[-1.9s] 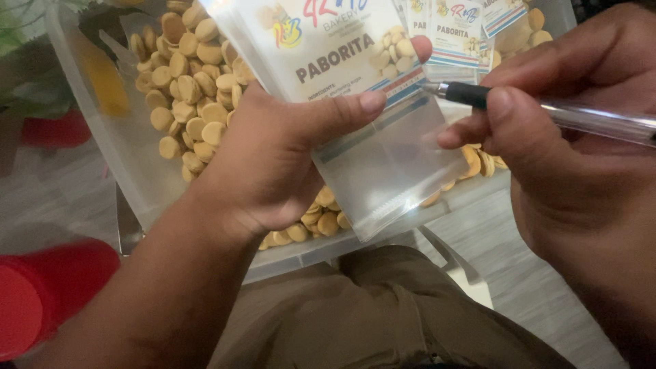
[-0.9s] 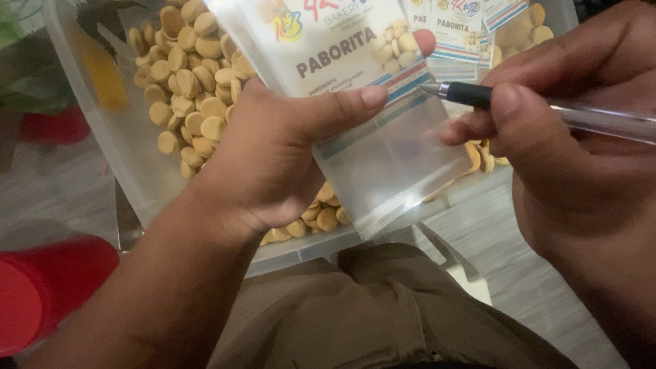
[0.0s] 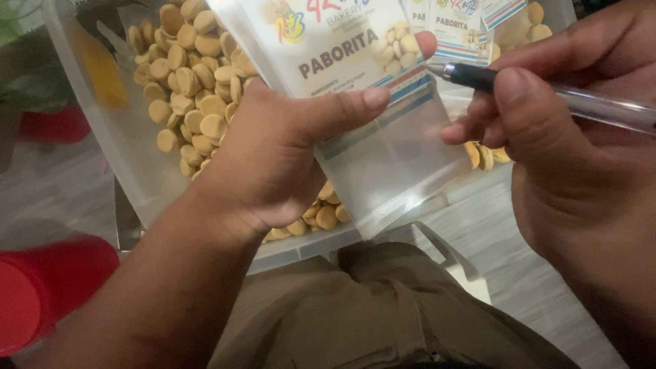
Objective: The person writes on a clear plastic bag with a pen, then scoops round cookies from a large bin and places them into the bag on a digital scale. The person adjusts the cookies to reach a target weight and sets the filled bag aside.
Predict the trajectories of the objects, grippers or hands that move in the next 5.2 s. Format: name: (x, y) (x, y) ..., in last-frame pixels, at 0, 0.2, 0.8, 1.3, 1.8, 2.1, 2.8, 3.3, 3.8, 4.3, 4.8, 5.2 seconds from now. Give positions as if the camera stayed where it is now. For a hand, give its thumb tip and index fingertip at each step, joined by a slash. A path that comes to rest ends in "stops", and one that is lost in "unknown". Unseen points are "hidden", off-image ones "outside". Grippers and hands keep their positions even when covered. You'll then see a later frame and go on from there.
clear ballpoint pen with black grip: (562, 98) (562, 102) (502, 133) (525, 113) (558, 84) (541, 93) (546, 92) (540, 102) (598, 68) (574, 48) (538, 110) (534, 117)
stack of clear Paborita bags: (361, 104) (361, 107) (363, 117) (344, 90) (347, 93) (346, 97) (349, 103) (352, 108) (354, 112) (342, 91) (347, 96) (349, 98)
clear Paborita bag: (364, 104) (364, 106) (391, 110) (427, 59) (427, 59) (427, 59) (427, 59) (427, 59) hidden hidden hidden hidden
clear Paborita bag: hidden hidden hidden (348, 90) (352, 93) (350, 97) (353, 103) (356, 108) (454, 65) (429, 58) stops
left hand: (376, 98)/(384, 65) (374, 100)/(386, 69) (394, 132)/(401, 100) (356, 93)/(367, 44) (366, 92)/(379, 45) (361, 100)/(373, 59) (364, 105)/(373, 74) (371, 106)/(389, 58) (374, 111)/(381, 81) (362, 89)/(377, 53) (366, 94)/(383, 48) (367, 98)/(385, 48)
right hand: (508, 75)/(509, 72) (524, 95)/(521, 82) (438, 130)/(473, 92) (630, 38)/(561, 49) (515, 78)/(507, 79) (491, 77)/(511, 64) (491, 71)/(510, 60) (492, 75)/(508, 55) (507, 57)/(540, 31) (596, 58)/(546, 57) (477, 90)/(500, 73) (477, 93)/(496, 69)

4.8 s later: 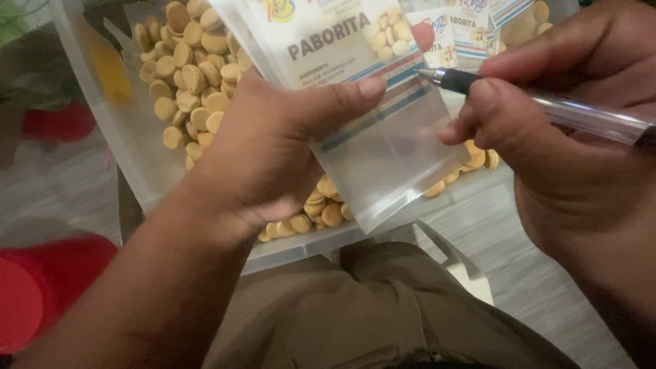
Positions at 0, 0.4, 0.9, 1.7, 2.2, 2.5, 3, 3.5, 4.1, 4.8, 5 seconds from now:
clear ballpoint pen with black grip: (548, 106) (544, 113) (545, 110) (606, 97) (589, 61) (584, 66) (569, 79) (562, 92) (568, 90) (568, 81) (568, 83)
stack of clear Paborita bags: (353, 90) (354, 93) (355, 100) (359, 104) (364, 101) (351, 82) (357, 88) (360, 94) (364, 97) stops
clear Paborita bag: (357, 89) (359, 92) (358, 97) (363, 98) (488, 31) (463, 43) stops
clear Paborita bag: hidden hidden hidden hidden hidden (356, 80) (361, 86) (365, 93) (368, 96) stops
left hand: (372, 89)/(389, 42) (373, 92)/(391, 42) (377, 97)/(390, 49) (382, 95)/(394, 37) (388, 105)/(400, 82) (369, 86)/(395, 32) (379, 91)/(402, 40) (377, 97)/(403, 40) (384, 96)/(410, 52) (390, 95)/(411, 42) (384, 100)/(405, 56)
right hand: (486, 85)/(509, 68) (485, 88)/(505, 63) (484, 84)/(506, 67) (517, 45)/(526, 23) (531, 35)/(555, 23) (636, 33)/(593, 61) (493, 64)/(509, 57) (471, 75)/(496, 59) (477, 59)/(513, 40) (483, 51)/(508, 36) (484, 53)/(509, 39)

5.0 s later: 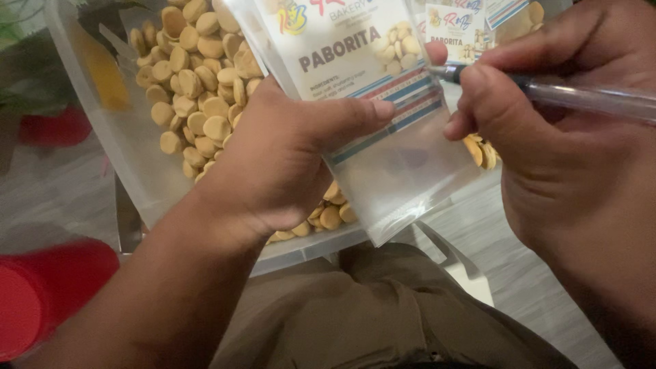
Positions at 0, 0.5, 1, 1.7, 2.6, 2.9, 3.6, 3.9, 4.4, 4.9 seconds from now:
clear ballpoint pen with black grip: (559, 92) (564, 99) (550, 109) (525, 88) (558, 101) (552, 105) (546, 112) (550, 107) (537, 113) (580, 89)
stack of clear Paborita bags: (364, 103) (365, 101) (363, 107) (357, 121) (348, 96) (349, 97) (349, 98) (347, 103) (350, 107) (355, 106)
clear Paborita bag: (368, 101) (369, 100) (367, 105) (449, 58) (433, 54) stops
clear Paborita bag: hidden hidden hidden hidden (352, 100) (353, 100) (353, 101) (351, 107) (355, 112) (359, 113)
left hand: (380, 108)/(399, 64) (382, 102)/(405, 44) (385, 106)/(408, 53) (382, 113)/(388, 95) (360, 74)/(376, 43) (363, 73)/(378, 44) (359, 78)/(380, 51) (362, 75)/(382, 41) (364, 90)/(381, 31) (367, 89)/(383, 31)
right hand: (477, 63)/(501, 49) (479, 74)/(506, 58) (469, 86)/(499, 73) (491, 74)/(514, 62) (484, 72)/(510, 58) (473, 85)/(500, 79) (454, 78)/(485, 74) (471, 77)/(494, 65) (463, 87)/(497, 66) (471, 63)/(497, 58)

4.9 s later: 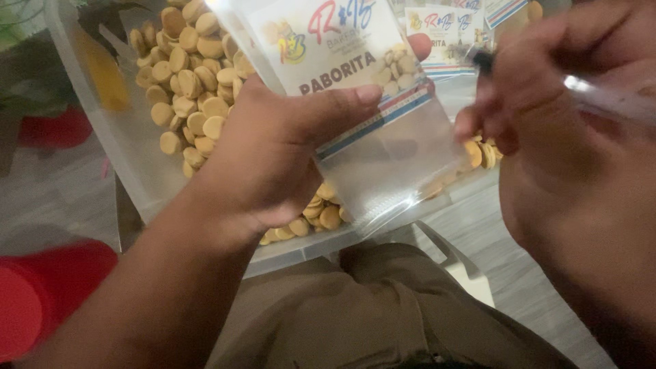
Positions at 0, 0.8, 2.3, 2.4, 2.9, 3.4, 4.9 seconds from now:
clear ballpoint pen with black grip: (584, 90) hidden (549, 109) (553, 96) (549, 94) (543, 102) (571, 99)
stack of clear Paborita bags: (357, 108) (353, 88) (355, 106) (357, 104) (360, 107) (357, 112) (364, 92)
clear Paborita bag: (361, 115) (464, 51) (458, 48) (458, 48) (458, 48) (458, 48) hidden
clear Paborita bag: hidden (356, 88) (360, 106) (361, 104) (364, 107) (361, 112) (491, 51)
left hand: (369, 91)/(386, 33) (354, 82)/(371, 71) (356, 95)/(377, 64) (359, 96)/(379, 65) (363, 98)/(381, 66) (363, 103)/(390, 66) (378, 81)/(402, 33)
right hand: (473, 64)/(500, 59) (624, 15)/(575, 38) (465, 86)/(485, 72) (476, 79)/(488, 64) (471, 79)/(499, 54) (460, 83)/(485, 64) (508, 86)/(521, 79)

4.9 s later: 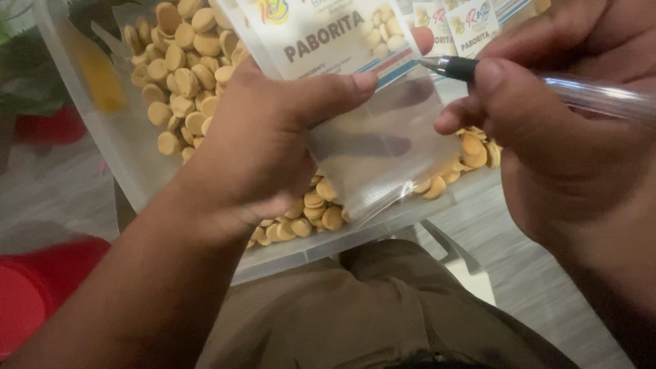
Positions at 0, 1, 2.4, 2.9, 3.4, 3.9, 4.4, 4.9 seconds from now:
clear ballpoint pen with black grip: (559, 90) (556, 95) (511, 108) (620, 21) (553, 78) (540, 89) (539, 95) (550, 77)
stack of clear Paborita bags: (348, 87) (354, 87) (372, 112) (335, 84) (345, 82) (345, 84) (343, 93) (348, 93)
clear Paborita bag: (353, 87) (358, 87) (383, 108) (467, 47) (473, 35) stops
clear Paborita bag: hidden hidden hidden (338, 84) (348, 82) (348, 84) (346, 93) (351, 93)
left hand: (361, 76)/(386, 25) (373, 78)/(397, 45) (397, 74)/(412, 55) (362, 70)/(380, 18) (369, 67)/(388, 15) (368, 75)/(389, 29) (369, 75)/(393, 24) (369, 79)/(393, 38)
right hand: (495, 78)/(508, 71) (494, 71)/(501, 68) (416, 108)/(473, 40) (576, 24)/(567, 44) (483, 62)/(501, 63) (461, 72)/(493, 53) (460, 73)/(488, 61) (473, 50)/(497, 46)

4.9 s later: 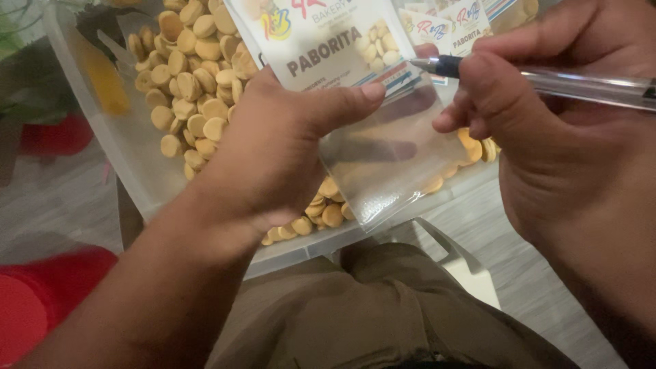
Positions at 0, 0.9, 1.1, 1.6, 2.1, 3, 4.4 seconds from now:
clear ballpoint pen with black grip: (548, 81) (574, 74) (520, 112) (607, 18) (542, 84) (537, 89) (492, 136)
stack of clear Paborita bags: (351, 97) (355, 102) (361, 113) (347, 103) (344, 92) (348, 94) (377, 151)
clear Paborita bag: (354, 97) (358, 102) (368, 113) (492, 37) (510, 7) stops
clear Paborita bag: hidden hidden hidden (349, 103) (347, 92) (351, 94) (386, 151)
left hand: (372, 84)/(395, 44) (378, 87)/(402, 49) (387, 101)/(408, 77) (362, 94)/(388, 67) (359, 83)/(386, 60) (362, 82)/(391, 56) (396, 149)/(405, 131)
right hand: (473, 55)/(497, 51) (504, 26)/(511, 46) (443, 94)/(481, 40) (552, 33)/(537, 35) (483, 71)/(483, 79) (482, 75)/(498, 63) (425, 139)/(450, 102)

